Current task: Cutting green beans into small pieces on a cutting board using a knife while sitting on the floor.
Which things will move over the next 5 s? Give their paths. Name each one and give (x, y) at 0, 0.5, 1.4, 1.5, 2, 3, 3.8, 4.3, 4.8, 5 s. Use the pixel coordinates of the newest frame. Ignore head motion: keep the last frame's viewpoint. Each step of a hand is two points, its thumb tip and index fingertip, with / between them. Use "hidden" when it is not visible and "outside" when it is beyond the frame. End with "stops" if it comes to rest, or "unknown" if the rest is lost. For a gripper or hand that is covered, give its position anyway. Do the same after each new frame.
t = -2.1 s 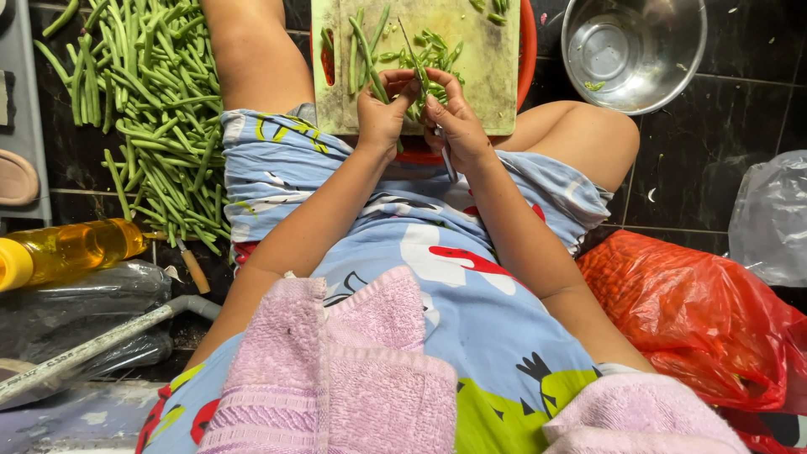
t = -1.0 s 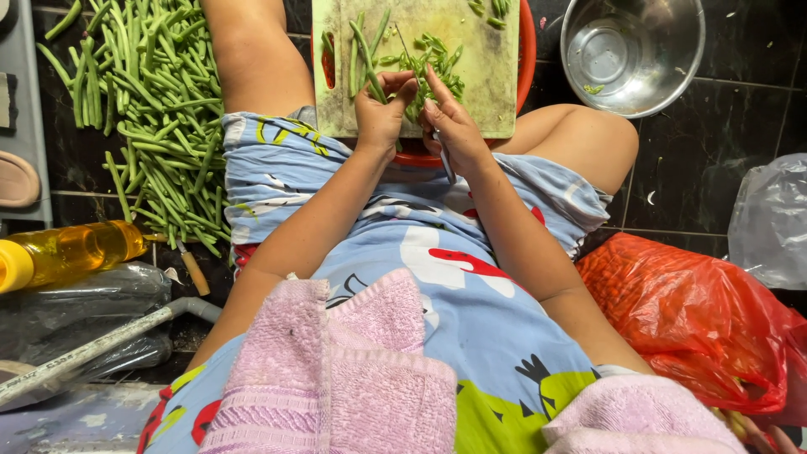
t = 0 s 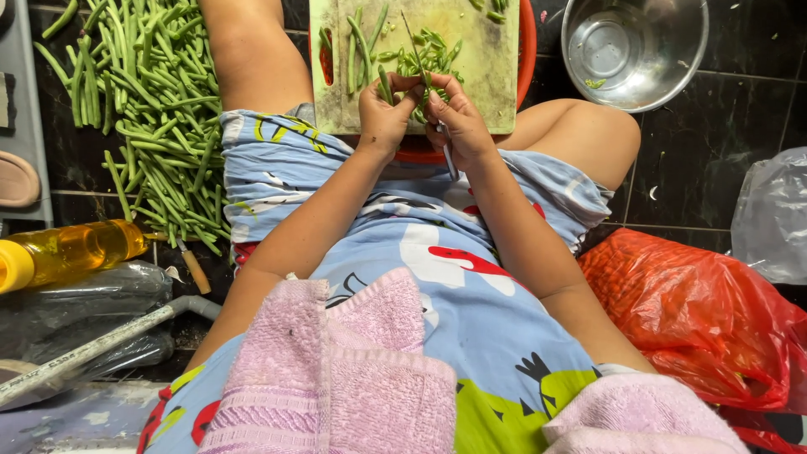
small kitchen knife: (427, 91) (422, 93) (430, 92) (429, 91) (421, 99) (421, 94) (414, 102) (418, 101) (420, 99) (426, 92)
small bunch of green beans: (387, 88) (378, 85) (396, 91) (388, 91) (378, 89) (410, 102) (410, 104) (413, 104) (413, 97) (404, 97)
left hand: (424, 85)/(418, 82) (415, 77)/(407, 76) (423, 94)/(419, 94) (420, 85)/(417, 83) (412, 83)/(405, 82) (415, 93)/(427, 96) (400, 82)/(399, 94) (411, 97)/(409, 89) (404, 83)/(401, 88) (371, 67)/(388, 79)
right hand: (430, 96)/(427, 82) (424, 101)/(415, 71) (432, 93)/(431, 81) (432, 93)/(426, 74) (422, 105)/(414, 70) (424, 103)/(416, 68) (415, 112)/(409, 75) (420, 105)/(417, 85) (421, 105)/(413, 77) (430, 101)/(422, 73)

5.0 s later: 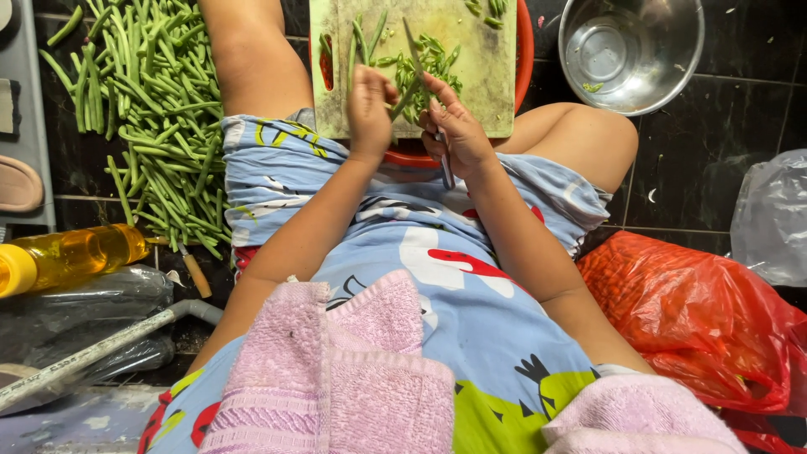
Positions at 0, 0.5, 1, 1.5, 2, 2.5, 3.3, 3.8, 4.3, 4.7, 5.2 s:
small kitchen knife: (426, 96) (421, 102) (418, 103) (409, 91) (422, 90) (413, 104) (415, 103) (412, 115) (420, 108) (416, 109) (412, 107)
small bunch of green beans: (405, 101) (401, 122) (404, 128) (398, 115) (406, 124) (399, 121) (398, 124) (391, 124) (408, 120) stops
left hand: (372, 72)/(388, 84) (413, 89)/(410, 88) (407, 105)/(406, 84) (408, 95)/(398, 88) (421, 97)/(408, 95) (408, 89)/(396, 90) (407, 98)/(396, 97) (396, 95)/(391, 91) (414, 100)/(407, 105) (406, 98)/(400, 97) (405, 96)/(401, 93)
right hand: (430, 105)/(422, 77) (424, 113)/(418, 75) (418, 112)/(419, 69) (415, 100)/(409, 75) (429, 92)/(419, 80) (422, 105)/(410, 78) (419, 109)/(409, 87) (409, 114)/(402, 81) (421, 104)/(417, 98) (419, 113)/(409, 86) (413, 113)/(410, 88)

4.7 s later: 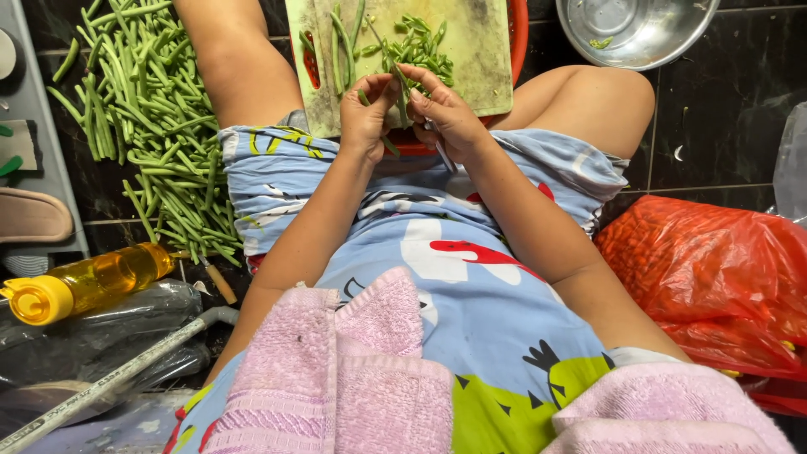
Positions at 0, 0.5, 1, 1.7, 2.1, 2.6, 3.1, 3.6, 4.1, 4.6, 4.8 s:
small kitchen knife: (409, 91) (405, 90) (414, 92) (408, 86) (416, 80) (409, 89) (418, 85) (412, 83) (408, 88) (419, 77) (401, 93)
small bunch of green beans: (401, 106) (398, 108) (401, 102) (401, 101) (408, 98) (398, 100) (407, 95) (404, 96) (401, 98) (376, 118) (384, 123)
left hand: (398, 80)/(393, 81) (397, 79)/(392, 77) (399, 80)/(394, 76) (403, 84)/(398, 78) (409, 86)/(404, 84) (397, 75)/(390, 71) (413, 84)/(408, 84) (403, 78)/(395, 70) (401, 82)/(396, 80) (390, 67)/(379, 62) (387, 70)/(382, 74)
right hand: (411, 95)/(399, 68) (406, 96)/(400, 70) (414, 88)/(404, 70) (407, 93)/(401, 66) (419, 80)/(413, 71) (407, 94)/(398, 58) (416, 83)/(414, 74) (412, 89)/(402, 58) (407, 93)/(402, 64) (418, 80)/(413, 52) (407, 97)/(394, 66)

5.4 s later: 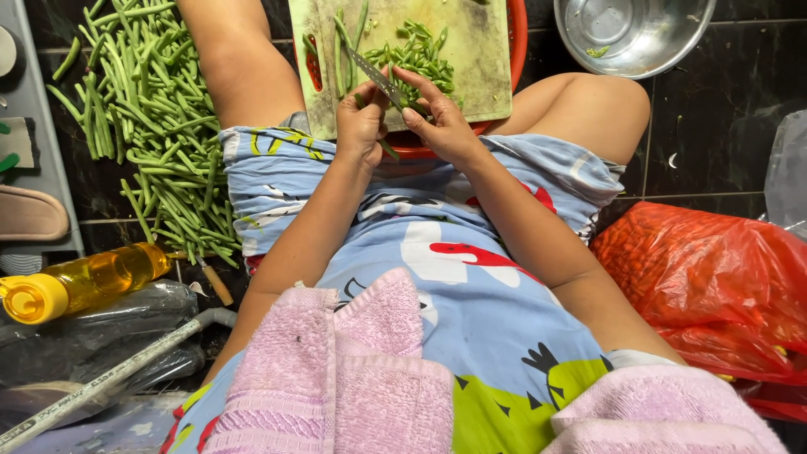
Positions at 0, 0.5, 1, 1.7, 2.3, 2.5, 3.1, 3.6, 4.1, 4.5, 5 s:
small kitchen knife: (397, 103) (403, 91) (399, 94) (402, 93) (394, 100) (400, 94) (394, 95) (418, 68) (438, 65) (403, 92) (398, 97)
small bunch of green beans: (385, 136) (385, 139) (387, 138) (387, 137) (386, 136) (386, 139) (386, 139) (383, 134) (371, 96) (395, 116) (387, 116)
left hand: (390, 83)/(387, 68) (399, 93)/(396, 80) (391, 85)/(390, 79) (396, 93)/(393, 77) (384, 77)/(381, 73) (390, 86)/(389, 75) (393, 90)/(388, 67) (394, 78)/(395, 73) (362, 63)/(373, 45) (393, 92)/(390, 69) (388, 87)/(386, 68)
right hand: (402, 111)/(394, 70) (407, 100)/(402, 77) (403, 105)/(395, 68) (404, 101)/(398, 74) (401, 107)/(393, 70) (405, 104)/(397, 68) (400, 103)/(394, 79) (423, 79)/(419, 57) (440, 70)/(438, 38) (406, 105)/(394, 68) (402, 111)/(392, 69)

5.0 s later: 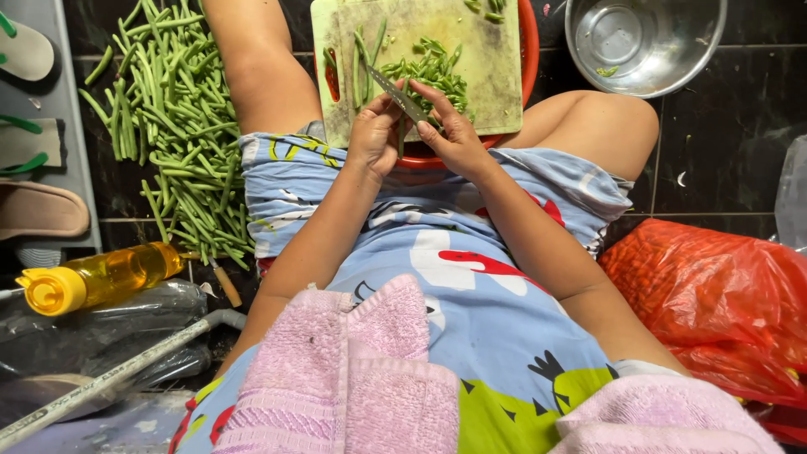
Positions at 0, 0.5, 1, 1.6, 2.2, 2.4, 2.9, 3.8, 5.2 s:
small bunch of green beans: (402, 129) (408, 130) (413, 133) (420, 137) (409, 124) (406, 126) (414, 131) (405, 125) (406, 113)
left hand: (404, 101)/(403, 83) (407, 109)/(405, 81) (409, 110)/(411, 88) (419, 111)/(420, 93) (408, 95)/(406, 86) (409, 99)/(407, 89) (416, 111)/(414, 90) (410, 105)/(405, 83) (408, 101)/(406, 83)

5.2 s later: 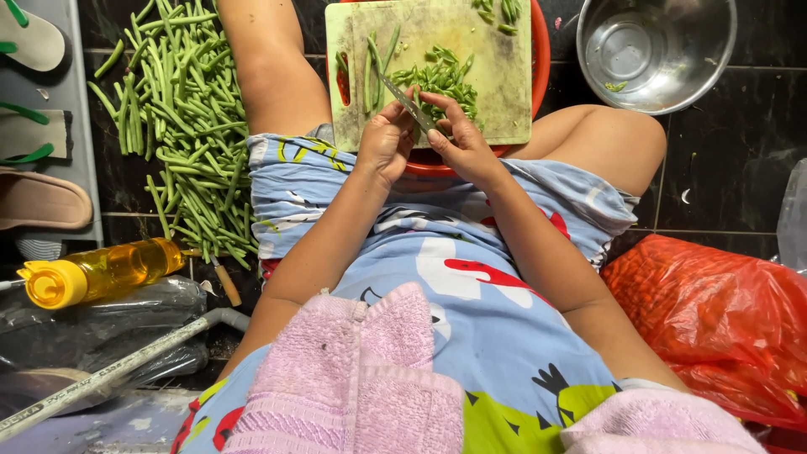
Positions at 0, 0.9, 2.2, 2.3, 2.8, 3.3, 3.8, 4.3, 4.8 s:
small kitchen knife: (422, 120) (426, 114) (427, 119) (427, 115) (435, 99) (425, 114) stops
small bunch of green beans: (415, 119) (422, 125) (420, 106) (421, 108) (434, 120) (417, 102) (426, 112) (419, 102) (418, 101)
left hand: (417, 107)/(416, 89) (432, 112)/(424, 91) (422, 105)/(421, 91) (426, 106)/(423, 94) (437, 112)/(434, 95) (421, 104)/(418, 88) (434, 115)/(427, 91) (421, 101)/(417, 88) (425, 104)/(419, 93)
right hand: (428, 128)/(420, 95) (430, 124)/(429, 96) (426, 128)/(423, 89) (430, 127)/(428, 92) (440, 111)/(441, 89) (427, 123)/(420, 88) stops

